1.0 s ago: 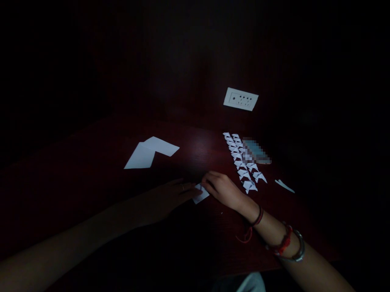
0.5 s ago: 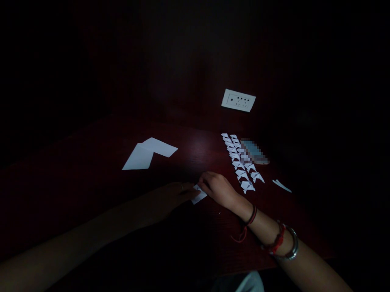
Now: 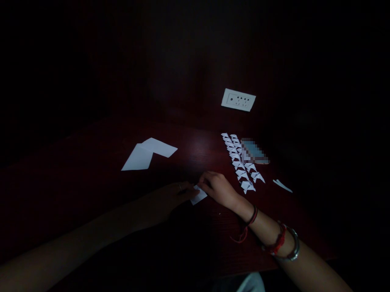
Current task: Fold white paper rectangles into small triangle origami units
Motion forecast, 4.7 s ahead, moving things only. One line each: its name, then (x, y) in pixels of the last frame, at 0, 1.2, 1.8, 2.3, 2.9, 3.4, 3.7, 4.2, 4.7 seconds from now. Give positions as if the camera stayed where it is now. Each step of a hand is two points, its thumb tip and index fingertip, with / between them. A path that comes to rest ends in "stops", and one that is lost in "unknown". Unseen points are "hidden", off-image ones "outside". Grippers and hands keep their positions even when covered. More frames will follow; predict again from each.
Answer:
small folded white paper: (198, 194) (190, 194) (191, 194) (192, 191) stops
left hand: (170, 203)/(199, 193) (167, 198)/(192, 195) (169, 197)/(192, 195) (178, 202)/(192, 198) (178, 200)/(194, 196) (170, 198)/(194, 198) (171, 199)/(194, 197) (172, 199)/(193, 195) (171, 197)/(194, 193)
right hand: (200, 184)/(200, 186) (203, 198)/(194, 197) (206, 190)/(198, 190) (201, 193)/(200, 195) (199, 190)/(196, 185) (199, 192)/(197, 193) (200, 199)/(197, 203) (204, 197)/(197, 200) (203, 195)/(196, 197)

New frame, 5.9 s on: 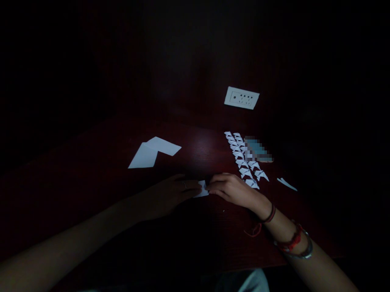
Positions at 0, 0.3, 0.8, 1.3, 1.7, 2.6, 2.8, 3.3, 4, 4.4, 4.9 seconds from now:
small folded white paper: (201, 189) (201, 189) (201, 188) (201, 188) (201, 188) (202, 185) (201, 184) (198, 180) (200, 182) stops
left hand: (180, 197)/(203, 194) (180, 197)/(204, 194) (182, 191)/(202, 187) (185, 194)/(203, 191) (180, 194)/(201, 191) (181, 194)/(203, 188) (181, 193)/(201, 183) (183, 187)/(198, 183) (187, 193)/(202, 190) stops
right hand: (212, 192)/(206, 192) (212, 192)/(207, 193) (210, 193)/(203, 191) (209, 194)/(204, 193) (211, 191)/(210, 191) (212, 191)/(209, 191) (213, 190)/(212, 191) (208, 196)/(200, 183) (209, 192)/(201, 188) (211, 192)/(207, 193) (211, 190)/(202, 187)

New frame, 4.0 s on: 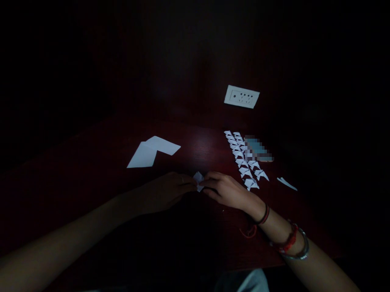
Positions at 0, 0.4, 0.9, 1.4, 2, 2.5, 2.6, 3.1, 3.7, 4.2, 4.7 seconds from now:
small folded white paper: (198, 182) (198, 181) (199, 182) (197, 182) (200, 186) (201, 187) stops
right hand: (207, 192)/(199, 188) (209, 192)/(205, 193) (209, 190)/(200, 187) (208, 189)/(200, 187) (207, 182)/(202, 172) (207, 184)/(202, 175) (207, 185)/(202, 179) (207, 187)/(205, 188) (210, 188)/(206, 192) (212, 186)/(205, 191) (214, 188)/(203, 188)

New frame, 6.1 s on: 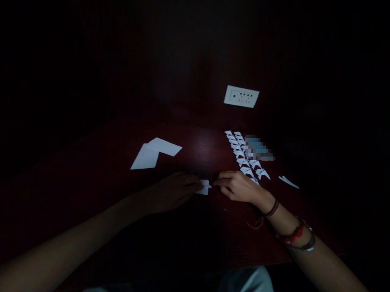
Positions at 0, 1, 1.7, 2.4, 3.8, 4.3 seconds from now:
right hand: (221, 187)/(211, 185) (216, 187)/(208, 184) (213, 191)/(207, 188) (213, 181)/(212, 185) (214, 184)/(215, 186) (219, 181)/(212, 181)

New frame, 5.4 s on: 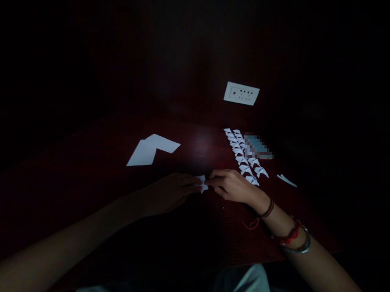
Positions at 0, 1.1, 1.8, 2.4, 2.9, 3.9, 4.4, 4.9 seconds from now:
left hand: (187, 194)/(205, 190) (188, 185)/(199, 180) (189, 187)/(197, 180) (188, 191)/(197, 187) (191, 194)/(204, 188) stops
right hand: (216, 186)/(205, 186) (217, 178)/(208, 174) (216, 180)/(208, 177) (213, 186)/(205, 187) (210, 189)/(206, 188) (209, 184)/(207, 183) stops

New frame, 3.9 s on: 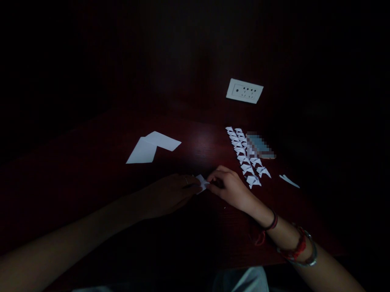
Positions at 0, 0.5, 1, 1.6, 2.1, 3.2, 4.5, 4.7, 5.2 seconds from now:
right hand: (210, 186)/(208, 185) (208, 189)/(207, 189) (209, 186)/(206, 187) (211, 190)/(210, 193) (209, 191)/(207, 193) (212, 192)/(206, 192) (212, 192)/(208, 194) (213, 193)/(211, 196) (212, 191)/(205, 188)

